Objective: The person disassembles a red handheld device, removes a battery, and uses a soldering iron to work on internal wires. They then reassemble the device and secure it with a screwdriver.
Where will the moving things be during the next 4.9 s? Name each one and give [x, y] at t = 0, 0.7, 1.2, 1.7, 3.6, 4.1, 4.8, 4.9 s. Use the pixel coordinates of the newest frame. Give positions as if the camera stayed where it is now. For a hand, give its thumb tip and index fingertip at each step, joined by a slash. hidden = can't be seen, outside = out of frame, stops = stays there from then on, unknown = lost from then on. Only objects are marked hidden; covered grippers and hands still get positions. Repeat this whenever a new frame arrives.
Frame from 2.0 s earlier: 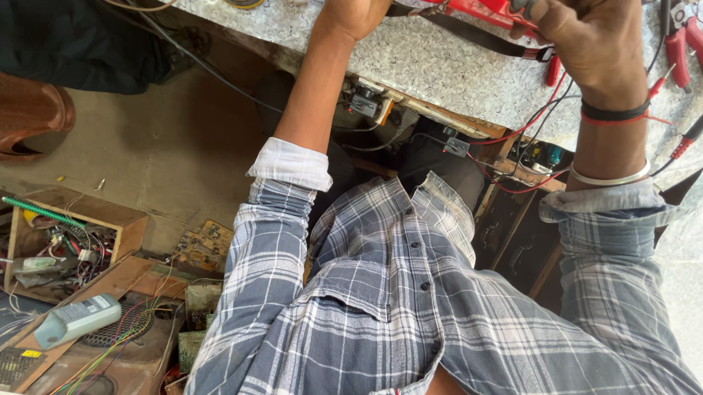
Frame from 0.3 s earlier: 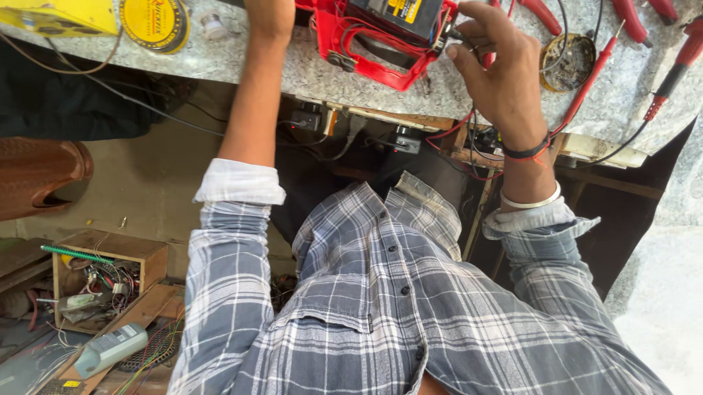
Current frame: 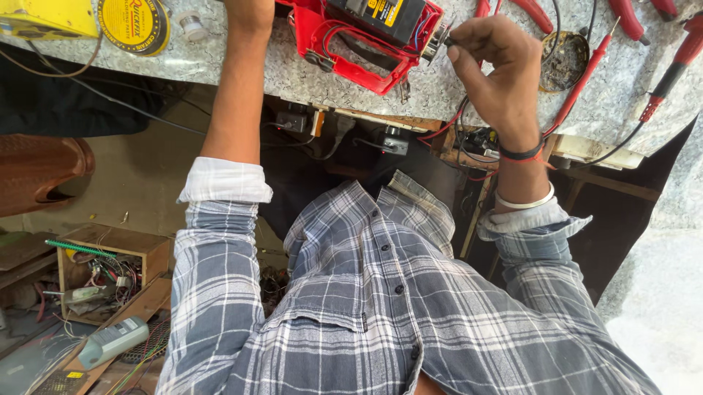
red handheld torch with battery: hidden [382, 37] [393, 26] [390, 29] [389, 31] [394, 24] [363, 19] [354, 11]
black charging cable with plug: [453, 42] [444, 48] [434, 60] [403, 74] stops
right hand: [454, 49]/[459, 40] [446, 50]/[453, 47] [450, 64]/[449, 50] [430, 15]/[424, 0] [422, 36]/[428, 28] [424, 39]/[429, 20] [644, 88]/[654, 78] [649, 90]/[658, 79]

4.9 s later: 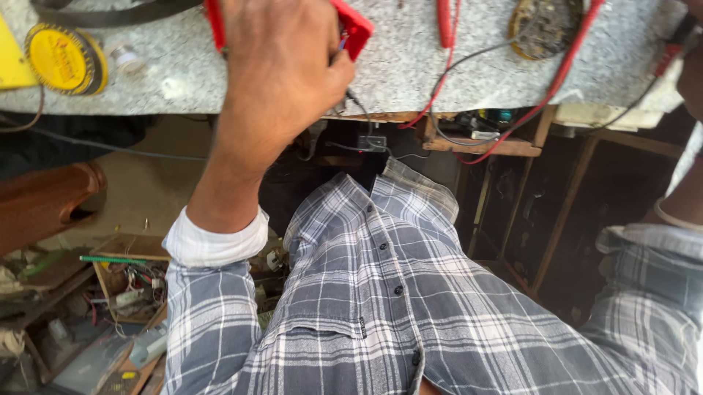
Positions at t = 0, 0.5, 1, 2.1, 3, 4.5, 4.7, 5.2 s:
red handheld torch with battery: [302, 22] [297, 4] [287, 1] [314, 36] stops
red and black soldering iron: [677, 44] outside [663, 50] [470, 108] [414, 113] [412, 113] [416, 113] [500, 110]
left hand: [334, 57]/[320, 59] [338, 47]/[324, 55] [337, 49]/[322, 51] [340, 39]/[335, 21] [343, 28]/[341, 24] [337, 33]/[339, 33] [337, 29]/[338, 35] [337, 35]/[335, 23]
right hand: [662, 45]/[673, 30] [694, 89]/[699, 67] [647, 78]/[648, 64] [485, 141]/[497, 108] [418, 142]/[428, 128] [416, 140]/[422, 130] [419, 142]/[427, 129] [497, 150]/[521, 124]

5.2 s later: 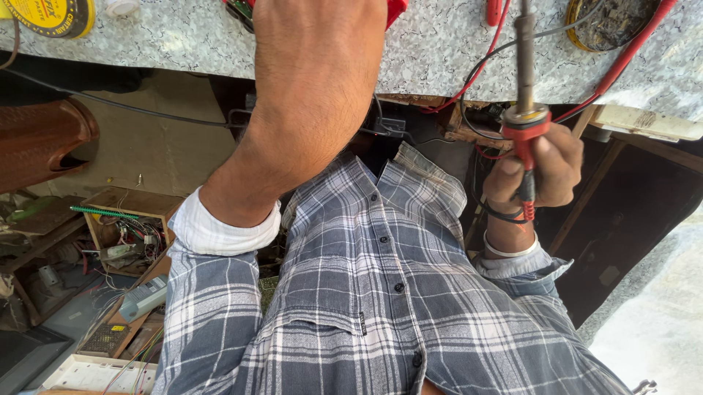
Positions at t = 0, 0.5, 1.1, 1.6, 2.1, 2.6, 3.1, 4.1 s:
red handheld torch with battery: [330, 7] outside [346, 0] [346, 5] [341, 2] [339, 3] [347, 13] outside
red and black soldering iron: [525, 127] outside hidden hidden outside stops
left hand: [351, 8]/outside [360, 40]/[351, 21] [353, 41]/[337, 36] [354, 44]/[337, 42] [355, 41]/[333, 43] [357, 46]/[337, 37] [384, 47]/[365, 30] [379, 48]/[364, 45]
right hand: [509, 158]/[541, 133] outside outside [618, 46]/[642, 30] [374, 34]/[387, 10] [377, 41]/[389, 30] [405, 38]/[396, 36] [401, 41]/[418, 19]

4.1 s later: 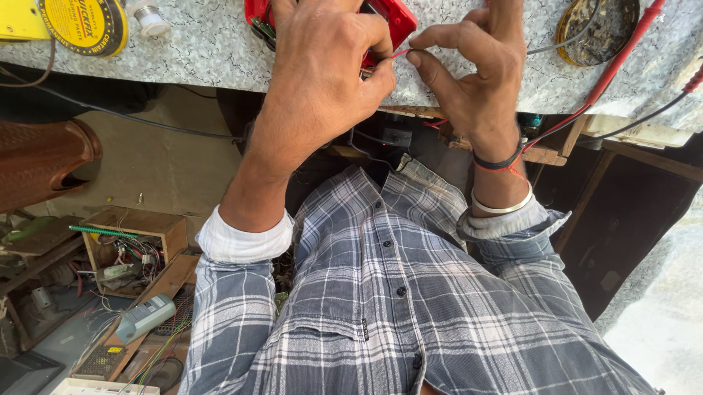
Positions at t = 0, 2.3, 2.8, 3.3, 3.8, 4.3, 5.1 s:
red handheld torch with battery: [351, 16] [337, 5] [340, 8] [341, 16] stops
red and black soldering iron: [695, 79] hidden [540, 95] [506, 110] [472, 104] [467, 102] [465, 99]
left hand: [390, 63]/[377, 61] [376, 33]/[367, 40] [375, 31]/[369, 41] [375, 23]/[369, 40] [373, 22]/[370, 40] [372, 25]/[368, 38] [357, 20]/[362, 19]

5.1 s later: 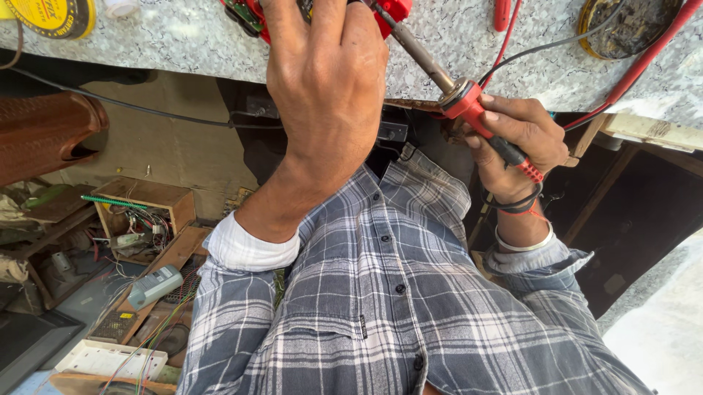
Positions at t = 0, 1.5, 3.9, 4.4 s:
red handheld torch with battery: [327, 11] [321, 9] outside [312, 15]
left hand: [345, 11]/[348, 11] [345, 15]/[348, 17] [357, 34]/[348, 17] [347, 70]/[319, 48]
right hand: [463, 135]/[483, 117] [453, 138]/[469, 123] unknown

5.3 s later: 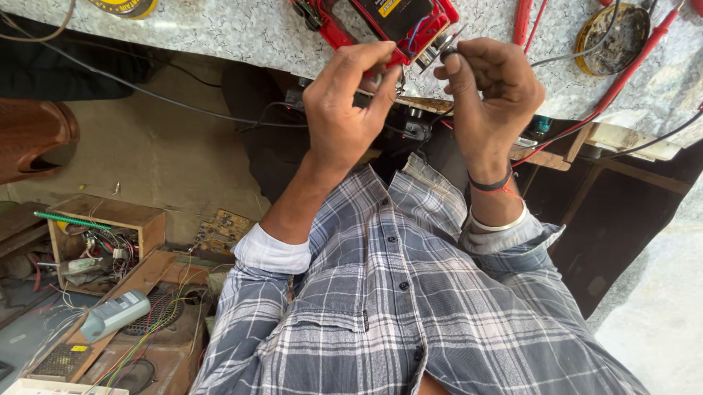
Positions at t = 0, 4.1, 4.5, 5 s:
red handheld torch with battery: [390, 24] [386, 9] [379, 1] outside
black charging cable with plug: [448, 55] [464, 24] [464, 22] outside
left hand: [400, 68]/[391, 44] [322, 11]/outside [318, 16]/outside [319, 13]/outside
right hand: [453, 59]/[466, 51] outside [458, 27]/[464, 21] outside

